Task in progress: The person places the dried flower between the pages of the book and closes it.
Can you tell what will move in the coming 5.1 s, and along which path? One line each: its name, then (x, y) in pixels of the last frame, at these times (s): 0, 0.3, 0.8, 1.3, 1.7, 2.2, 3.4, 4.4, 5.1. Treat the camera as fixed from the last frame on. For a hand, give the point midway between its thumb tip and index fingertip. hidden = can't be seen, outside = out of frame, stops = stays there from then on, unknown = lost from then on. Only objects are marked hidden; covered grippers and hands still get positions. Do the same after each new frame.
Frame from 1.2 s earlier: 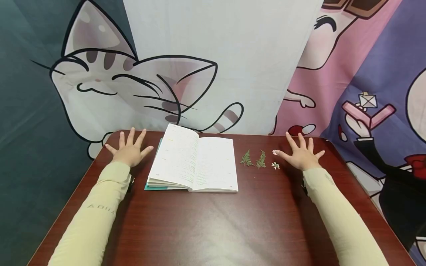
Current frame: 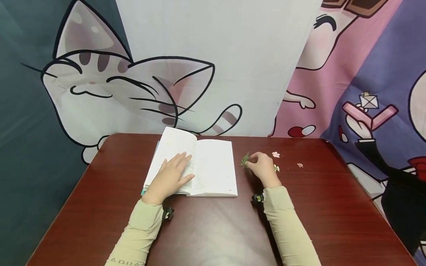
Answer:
dried green fern sprig: (245, 160) (245, 160) (244, 159) (244, 153) (235, 149) (212, 153) (201, 156) stops
right hand: (249, 161) (247, 165) (249, 165) (248, 158) (238, 155) (215, 158) (205, 162) (216, 164) (222, 190)

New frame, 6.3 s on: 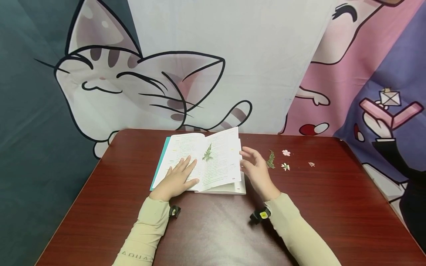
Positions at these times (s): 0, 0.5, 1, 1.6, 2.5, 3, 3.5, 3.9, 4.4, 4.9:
right hand: (241, 155) (223, 156) (204, 155) (199, 159) (199, 159) (209, 159) (246, 152) (269, 151) (274, 165) (277, 167)

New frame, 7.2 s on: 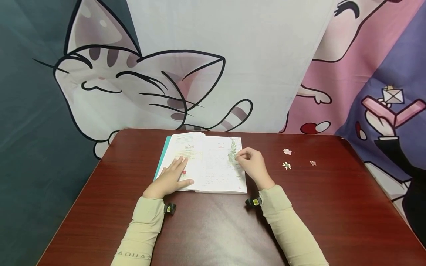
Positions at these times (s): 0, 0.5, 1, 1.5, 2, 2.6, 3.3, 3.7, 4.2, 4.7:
dried green leafy sprig: (232, 152) (216, 156) (209, 159) stops
right hand: (237, 157) (221, 161) (214, 163) (212, 163) (217, 164) (231, 174) (236, 190) (236, 187) (234, 180) (243, 158)

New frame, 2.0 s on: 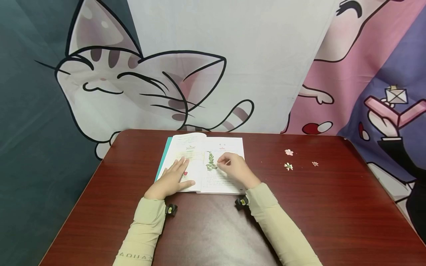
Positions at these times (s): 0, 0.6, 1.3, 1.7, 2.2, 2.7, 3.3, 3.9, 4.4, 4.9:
right hand: (218, 165) (232, 174) (237, 190) (237, 188) (235, 181) (244, 158) (214, 157) (202, 157) stops

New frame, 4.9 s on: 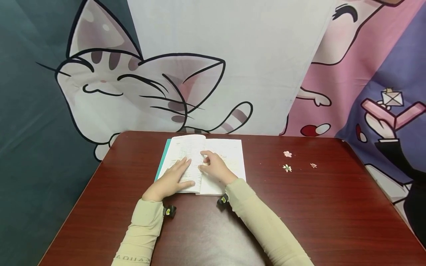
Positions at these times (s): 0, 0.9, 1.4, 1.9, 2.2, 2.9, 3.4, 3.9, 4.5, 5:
dried white flower with green center: (287, 168) (287, 168) (287, 168) (287, 168) (286, 168) (286, 168) (284, 168) (279, 164) (268, 160) (257, 158)
right hand: (199, 160) (223, 159) (262, 157) (284, 162) (290, 168) (290, 172) (287, 169) (282, 166) (270, 162) (258, 160)

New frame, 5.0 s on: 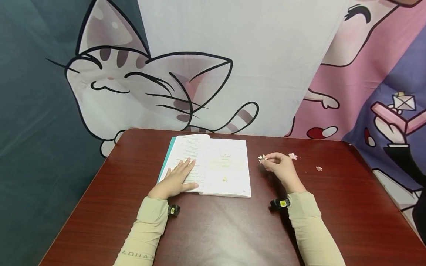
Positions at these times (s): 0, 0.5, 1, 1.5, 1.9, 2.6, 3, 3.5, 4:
dried white flower with green center: (262, 159) (241, 159) (221, 158) (214, 159) stops
right hand: (263, 161) (241, 160) (221, 159) (214, 160) (214, 159) (223, 157) (232, 169) (236, 189) (240, 195)

